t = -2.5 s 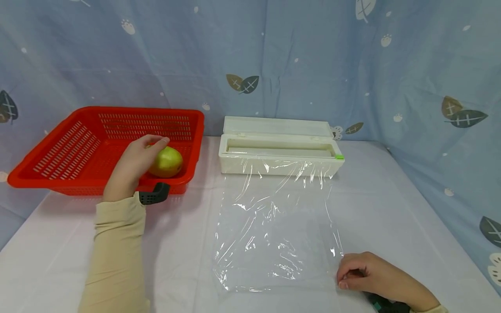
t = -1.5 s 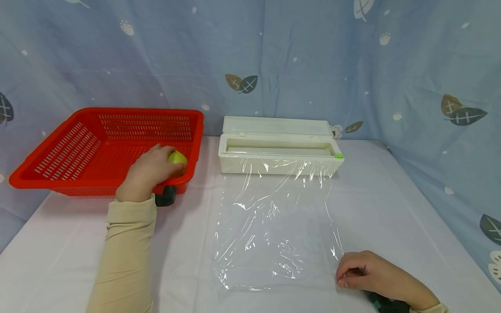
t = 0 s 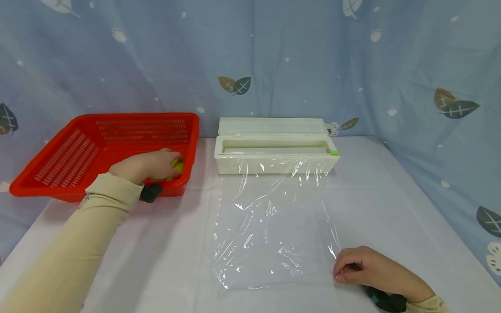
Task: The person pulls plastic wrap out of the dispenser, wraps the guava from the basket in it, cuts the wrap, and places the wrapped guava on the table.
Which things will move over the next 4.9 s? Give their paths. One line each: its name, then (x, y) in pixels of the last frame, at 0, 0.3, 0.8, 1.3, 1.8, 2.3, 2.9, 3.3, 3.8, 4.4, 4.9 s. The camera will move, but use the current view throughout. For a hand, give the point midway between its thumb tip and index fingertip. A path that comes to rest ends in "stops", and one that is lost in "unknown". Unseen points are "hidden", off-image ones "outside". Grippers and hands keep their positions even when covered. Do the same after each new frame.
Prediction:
green guava: (175, 168) (169, 170) (169, 170) (167, 169) (171, 164) (179, 138) (209, 135) (217, 144) (231, 151) (272, 189) (280, 204)
left hand: (179, 168) (177, 168) (177, 167) (174, 164) (179, 159) (184, 127) (209, 124) (215, 135) (233, 145) (276, 192) (282, 206)

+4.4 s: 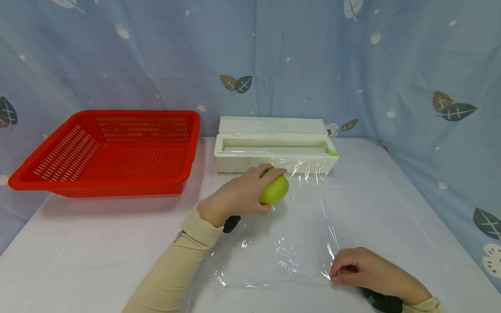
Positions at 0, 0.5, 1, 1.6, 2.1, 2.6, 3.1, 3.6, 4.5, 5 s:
green guava: (272, 187) (280, 203) (281, 205) (283, 206) (278, 201) stops
clear plastic wrap sheet: (275, 227) (275, 227) (275, 228) (281, 226) (289, 204) (278, 199) (278, 196) stops
left hand: (276, 189) (281, 205) (287, 207) (296, 211) (281, 222) (252, 201) (242, 189) (256, 175) (246, 178) (258, 176)
right hand: (336, 285) (336, 280) (338, 265) (334, 231) (317, 187) (309, 173) (307, 166) (309, 165) (308, 188) (294, 183)

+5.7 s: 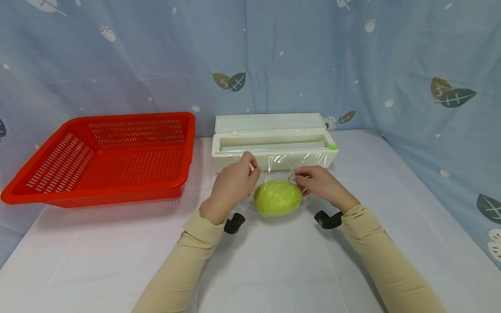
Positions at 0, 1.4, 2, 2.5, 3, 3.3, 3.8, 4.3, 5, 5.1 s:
left hand: (255, 168) (263, 177) (265, 178) (270, 181) (266, 172) (280, 198) (276, 195) (272, 191) (271, 179) (270, 178)
right hand: (291, 179) (289, 180) (280, 179) (276, 184) (280, 180) (285, 176) (284, 179) (284, 191) (285, 181) (284, 179)

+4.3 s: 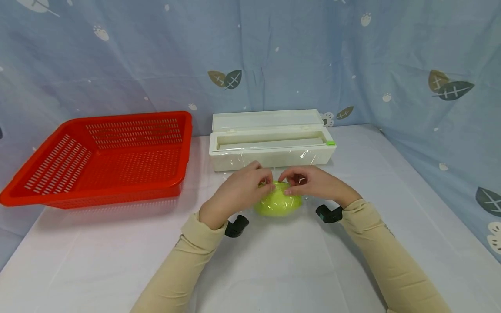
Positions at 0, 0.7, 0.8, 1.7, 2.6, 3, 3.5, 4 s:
green guava: (278, 198) (276, 195) (276, 195) (277, 192) (274, 186) (275, 184) (274, 180) (274, 180)
clear plastic wrap sheet: (279, 191) (276, 188) (276, 188) (278, 186) (275, 180) (276, 178) (275, 176) (279, 176)
left hand: (269, 189) (268, 176) (267, 175) (279, 188) (274, 182) (272, 180) stops
right hand: (281, 188) (282, 178) (281, 177) (281, 171) (275, 183) (275, 179) (276, 174) (318, 142)

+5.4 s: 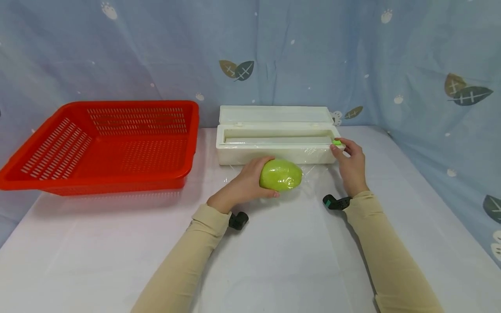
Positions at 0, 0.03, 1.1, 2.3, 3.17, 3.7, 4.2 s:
small green slide cutter: (337, 143) (337, 143) (335, 142) (329, 142) (327, 143) (323, 142) (321, 143)

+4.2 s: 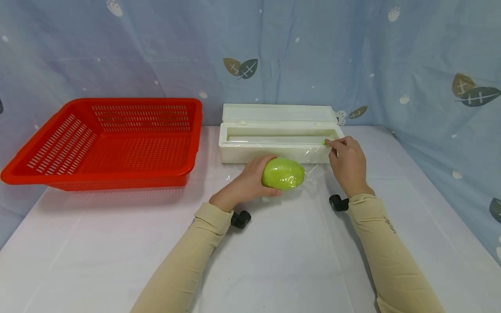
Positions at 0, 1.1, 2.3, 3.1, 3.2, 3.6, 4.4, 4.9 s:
small green slide cutter: (325, 143) (323, 142) (322, 142) (321, 142) (320, 142) (319, 142) (317, 142) (315, 142)
right hand: (331, 145) (328, 145) (325, 145) (324, 145) (324, 145) (324, 145) (321, 146) (318, 146)

